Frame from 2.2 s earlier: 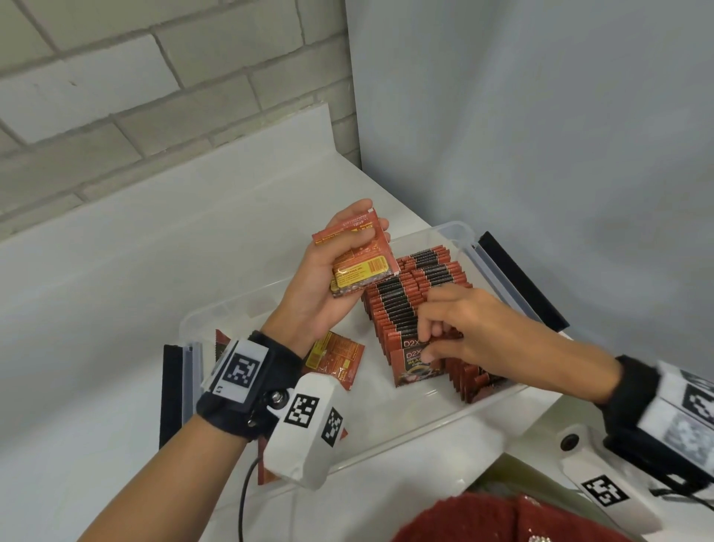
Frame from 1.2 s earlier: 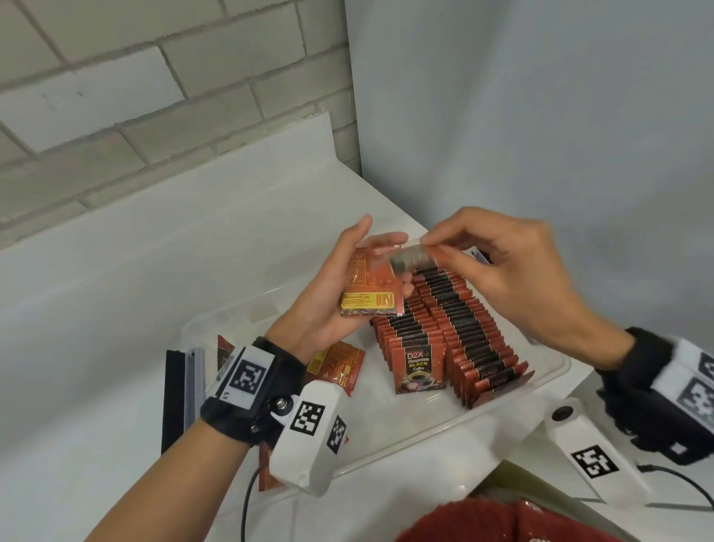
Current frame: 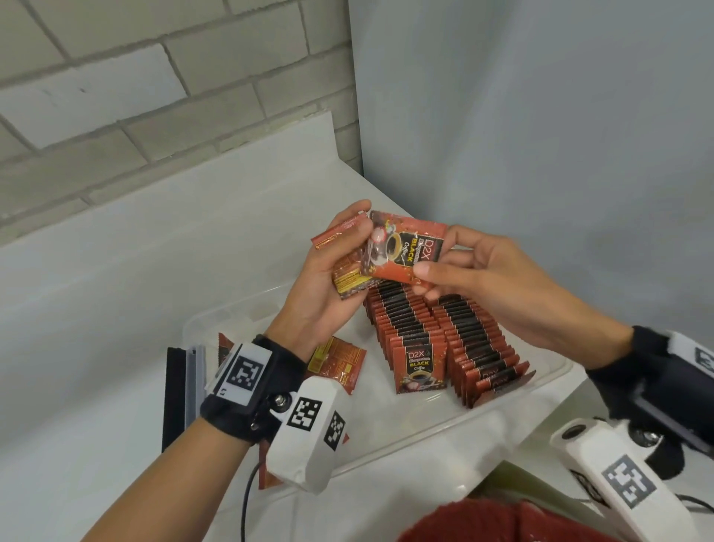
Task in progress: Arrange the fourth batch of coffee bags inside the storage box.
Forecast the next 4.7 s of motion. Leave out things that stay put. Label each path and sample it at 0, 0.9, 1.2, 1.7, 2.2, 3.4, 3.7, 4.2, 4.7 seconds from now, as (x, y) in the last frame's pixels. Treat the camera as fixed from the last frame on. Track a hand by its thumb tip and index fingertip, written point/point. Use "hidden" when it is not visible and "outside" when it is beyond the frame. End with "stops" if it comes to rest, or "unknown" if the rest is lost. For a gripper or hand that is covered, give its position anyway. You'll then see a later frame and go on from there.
red coffee sachet: (404, 248) (418, 364) (418, 366) (422, 367) (422, 367) hidden hidden hidden hidden
red coffee sachet: (346, 259) (359, 258) (360, 258) (364, 260) (383, 243) (419, 354) (413, 364) (404, 379) (405, 372)
left hand: (371, 224)/(374, 206) (373, 253)/(380, 209) (375, 252)/(382, 209) (384, 242)/(383, 234) (366, 210)/(413, 225) (379, 286)/(381, 288) (384, 331)/(426, 331) (379, 360)/(424, 375) (351, 362)/(429, 326)
right hand: (418, 271)/(420, 267) (431, 382)/(435, 369) (434, 375)/(433, 358) (412, 331)/(418, 301) (410, 260)/(409, 254) (432, 354)/(441, 351) (439, 390)/(434, 354) (404, 380)/(417, 372) (398, 392)/(405, 378)

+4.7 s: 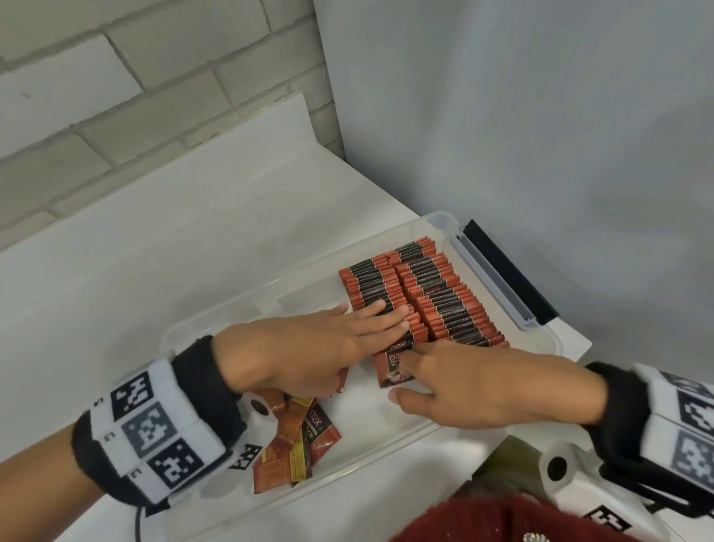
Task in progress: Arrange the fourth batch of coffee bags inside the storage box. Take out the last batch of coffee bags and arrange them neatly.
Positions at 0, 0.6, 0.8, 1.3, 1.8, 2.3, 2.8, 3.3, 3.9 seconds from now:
red coffee sachet: (394, 365) (394, 366) (393, 365) (401, 365) (410, 364) stops
bunch of red-orange coffee sachets: (292, 408) (292, 408) (292, 408) (292, 408) (278, 390) (300, 417) (286, 424) (324, 287) (394, 259)
left hand: (335, 361)/(413, 318) (360, 371)/(381, 328) (372, 390)/(404, 359) (317, 353)/(350, 323) (244, 369)/(273, 384) (241, 383)/(279, 404) (254, 406)/(274, 415) (285, 303)/(316, 222) (391, 235)/(415, 239)
right hand: (384, 390)/(394, 372) (384, 390)/(406, 397) (384, 383)/(423, 401) (361, 374)/(368, 390) (316, 367)/(295, 337) (339, 429)/(305, 378) (313, 416)/(313, 393) (348, 282)/(331, 259) (403, 250)/(390, 204)

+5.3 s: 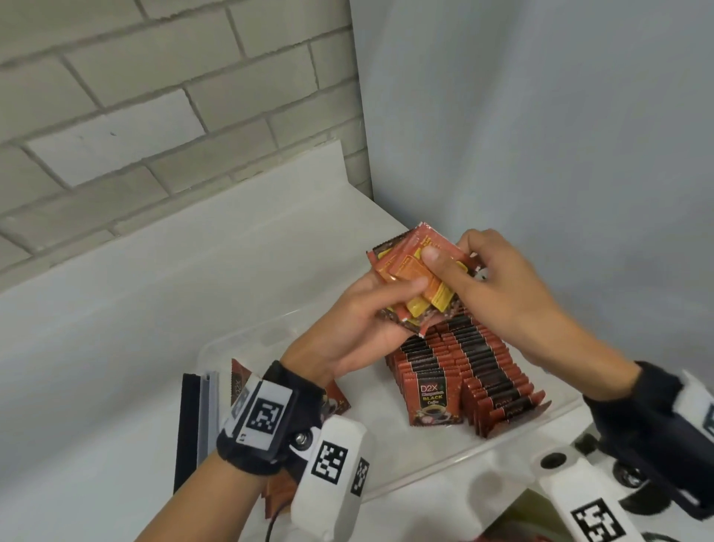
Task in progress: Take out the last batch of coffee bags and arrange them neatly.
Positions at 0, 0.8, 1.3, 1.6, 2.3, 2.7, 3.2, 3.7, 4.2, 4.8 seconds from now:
bunch of red-orange coffee sachets: (422, 277) (433, 311) (443, 303) (441, 318) (430, 294) (412, 297) (388, 278) (382, 270) (385, 273) (394, 278)
red coffee sachet: hidden hidden hidden hidden (447, 291) (441, 265) (447, 277) (432, 369) (430, 397) (436, 404)
left hand: (434, 282)/(447, 258) (439, 274)/(468, 275) (442, 300)/(434, 253) (461, 323)/(451, 271) (436, 286)/(442, 254) (408, 247)/(442, 263) (420, 276)/(421, 234) (390, 243)/(404, 237) (398, 251)/(407, 246) (407, 264)/(413, 241)
right hand: (426, 247)/(451, 274) (412, 363)/(382, 263) (400, 366)/(391, 245) (408, 363)/(386, 285) (459, 296)/(453, 253) (479, 276)/(483, 262) (460, 301)/(460, 271) (460, 365)/(450, 364) (438, 412)/(451, 410) (443, 404)/(445, 391)

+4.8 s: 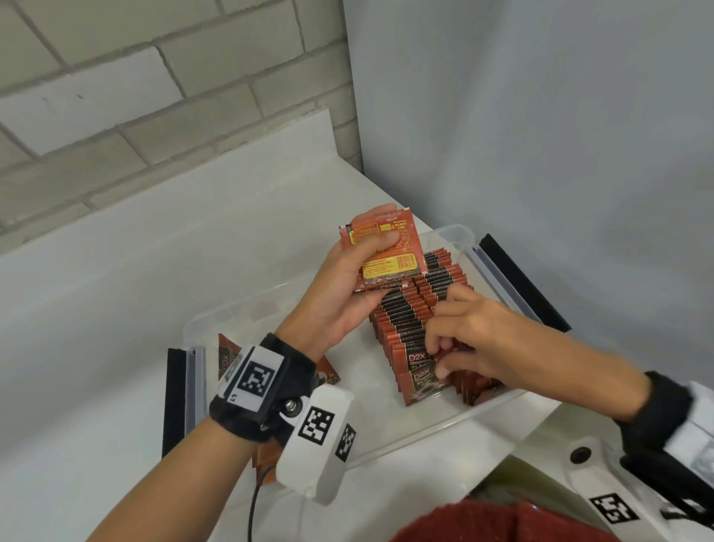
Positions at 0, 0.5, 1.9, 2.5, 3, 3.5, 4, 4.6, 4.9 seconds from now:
bunch of red-orange coffee sachets: (383, 249) (392, 260) (374, 244) (371, 247) (376, 248) (380, 248) (383, 256) (380, 256) (378, 253)
red coffee sachet: (387, 247) (413, 262) (433, 252) (421, 374) (422, 381) (423, 390) stops
red coffee sachet: hidden hidden hidden hidden hidden (382, 249) (410, 257) (419, 251) (418, 249)
left hand: (396, 235)/(403, 211) (421, 258)/(417, 217) (410, 243)/(403, 202) (386, 221)/(392, 209) (384, 233)/(398, 221) (397, 237)/(402, 225) (414, 243)/(423, 223) (415, 250)/(418, 223) (417, 255)/(416, 218)
right hand: (431, 375)/(434, 362) (448, 286)/(442, 265) (439, 266)/(435, 265) (410, 366)/(401, 356) (429, 389)/(423, 369) (421, 380)/(426, 354) (432, 272)/(434, 255) (442, 264)/(434, 250) (453, 245)/(448, 226)

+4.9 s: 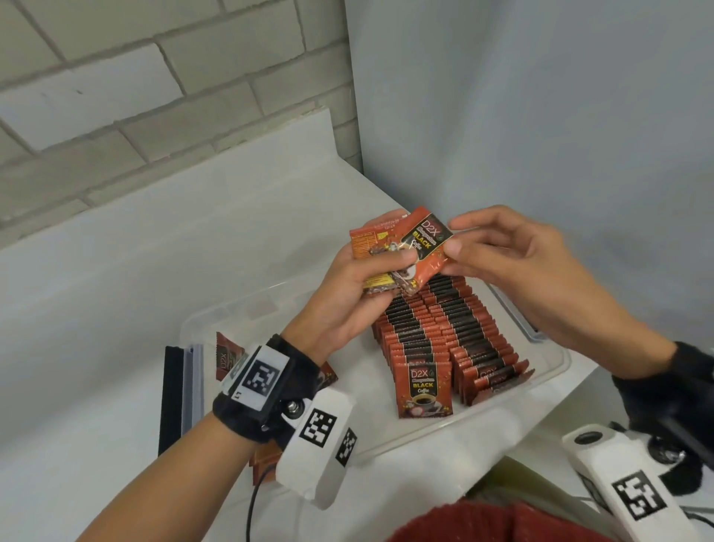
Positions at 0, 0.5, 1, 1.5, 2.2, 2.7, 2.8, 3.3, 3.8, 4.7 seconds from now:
bunch of red-orange coffee sachets: (377, 253) (378, 252) (377, 252) (379, 253) (402, 249) (417, 269) (413, 257) (412, 333) (413, 380) (418, 385)
red coffee sachet: (417, 249) (410, 378) (420, 382) (426, 385) (430, 390) (430, 390) (430, 390) (430, 390) hidden hidden
left hand: (416, 255)/(416, 218) (381, 214)/(401, 217) (387, 231)/(397, 218) (392, 238)/(399, 231) (389, 213)/(431, 225) (419, 252)/(433, 249) (410, 244)/(420, 235) (392, 278)/(389, 280) (385, 315)/(396, 360) (391, 324)/(417, 368)
right hand: (452, 246)/(447, 227) (427, 375)/(429, 368) (424, 372)/(436, 370) (430, 382)/(440, 370) (424, 265)/(427, 251) (446, 262)/(434, 244) (444, 266)/(441, 220) (435, 336)/(427, 329) (430, 388)/(437, 382) (385, 437)/(442, 443)

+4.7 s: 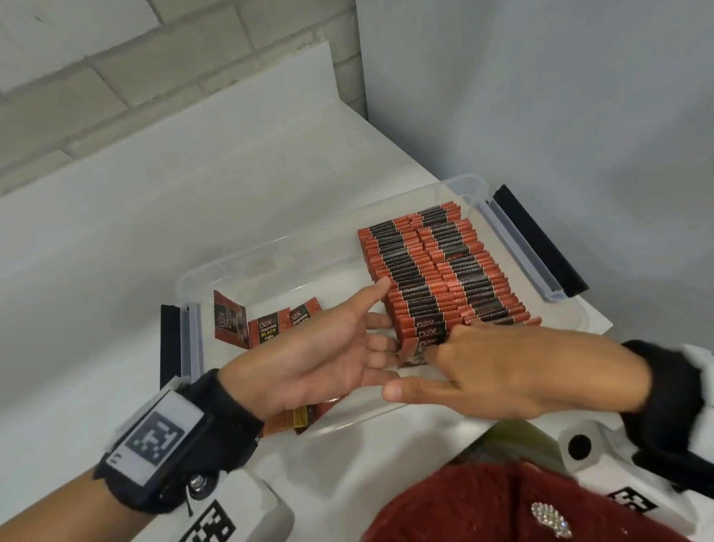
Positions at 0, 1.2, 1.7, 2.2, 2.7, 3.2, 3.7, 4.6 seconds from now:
bunch of red and black coffee sachets: (284, 330) (284, 330) (291, 397) (285, 390) (314, 275) (401, 139) (399, 149) (435, 185)
left hand: (395, 281)/(422, 327) (249, 314)/(258, 311) (247, 306)/(255, 307) (262, 362)/(275, 343) (291, 272)/(299, 253) (421, 145)/(432, 129) (382, 123)/(423, 118) (438, 190)/(434, 169)
right hand: (386, 398)/(446, 401) (281, 318)/(294, 299) (269, 370)/(284, 356) (296, 400)/(286, 387) (304, 234)/(303, 260) (431, 127)/(423, 102) (420, 160)/(448, 99) (439, 174)/(407, 176)

